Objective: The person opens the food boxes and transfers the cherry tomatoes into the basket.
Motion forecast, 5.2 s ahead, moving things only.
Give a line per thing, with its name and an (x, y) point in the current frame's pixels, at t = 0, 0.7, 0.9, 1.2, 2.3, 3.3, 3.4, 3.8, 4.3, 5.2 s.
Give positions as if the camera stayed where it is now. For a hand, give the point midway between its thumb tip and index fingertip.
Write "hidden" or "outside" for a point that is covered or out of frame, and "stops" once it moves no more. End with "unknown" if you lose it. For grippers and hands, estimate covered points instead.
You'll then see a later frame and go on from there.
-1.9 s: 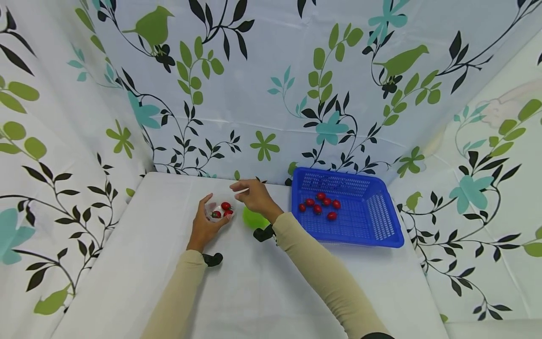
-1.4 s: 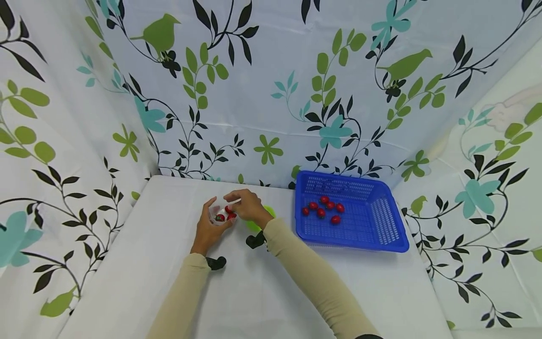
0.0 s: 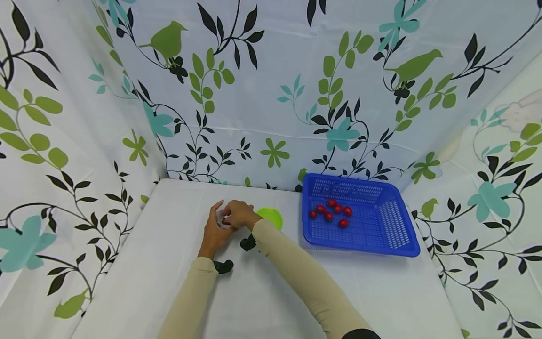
red cherry tomato: (226, 220) (224, 220) (224, 217) (227, 211) (253, 198) (286, 193) (292, 193) (305, 193) (318, 195) (331, 199)
right hand: (220, 218) (220, 217) (221, 214) (224, 210) (250, 197) (283, 192) (288, 192) (302, 192) (315, 196) (328, 199)

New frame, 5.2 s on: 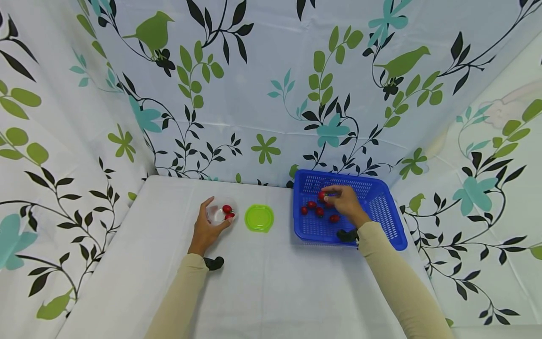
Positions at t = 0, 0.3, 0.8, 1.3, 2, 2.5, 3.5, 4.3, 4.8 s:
red cherry tomato: (322, 195) (324, 197) (326, 199) (327, 203) (326, 206) (326, 209) stops
right hand: (319, 195) (321, 196) (324, 197) (325, 203) (323, 206) (321, 208) (302, 186) (260, 190) (243, 194)

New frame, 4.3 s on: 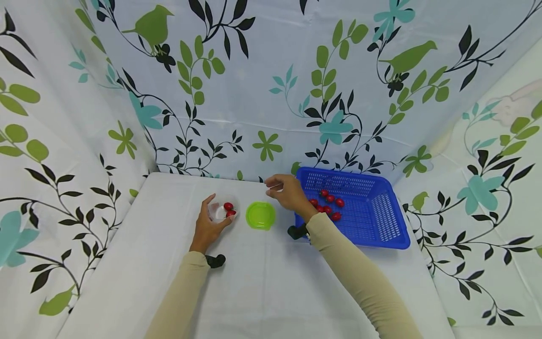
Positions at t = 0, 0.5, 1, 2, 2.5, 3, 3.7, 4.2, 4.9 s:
red cherry tomato: (228, 206) (228, 206) (228, 206) (228, 206) (220, 207) (218, 208) stops
right hand: (261, 188) (244, 192) (233, 195) (222, 202) (216, 206) (216, 205) (211, 209) stops

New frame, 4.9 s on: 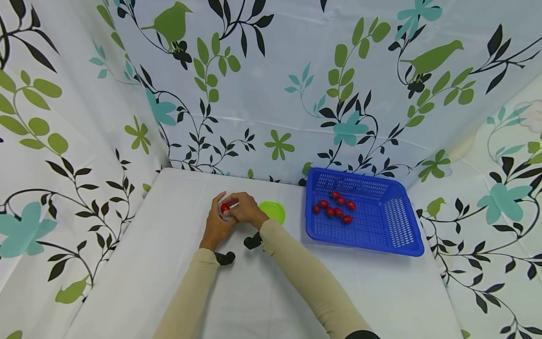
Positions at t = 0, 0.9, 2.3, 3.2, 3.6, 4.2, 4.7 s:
red cherry tomato: (224, 207) (235, 200) (272, 189) (295, 189) (304, 189) (320, 191) (329, 192)
right hand: (220, 208) (230, 201) (267, 188) (289, 189) (299, 189) (315, 191) (324, 192)

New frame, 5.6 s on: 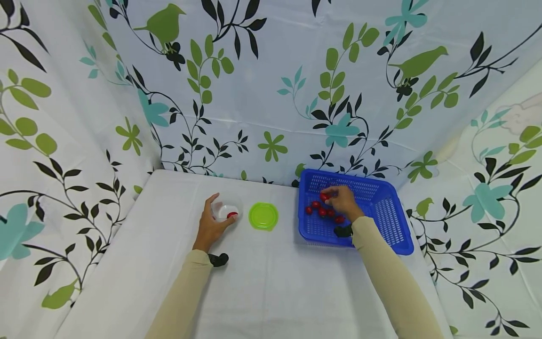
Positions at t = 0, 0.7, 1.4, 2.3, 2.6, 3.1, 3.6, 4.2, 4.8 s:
right hand: (320, 198) (320, 203) (320, 203) (300, 178) (287, 176) (266, 182) (248, 188) (233, 194) (226, 202)

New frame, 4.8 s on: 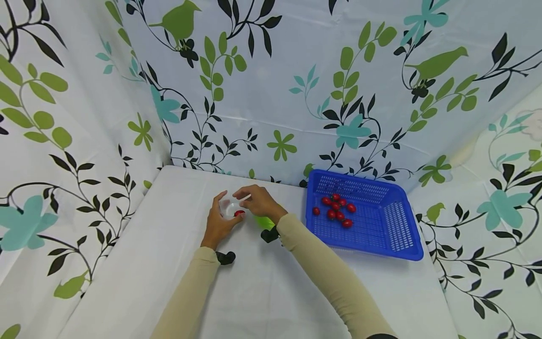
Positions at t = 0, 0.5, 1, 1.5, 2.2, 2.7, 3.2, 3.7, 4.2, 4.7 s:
red cherry tomato: (239, 213) (239, 213) (235, 213) (228, 211) (225, 206) (228, 202) (236, 198) (249, 193) (262, 189) (283, 190)
right hand: (234, 201) (229, 206) (226, 208) (223, 208) (219, 207) (223, 204) (231, 199) (243, 193) (257, 190) (278, 190)

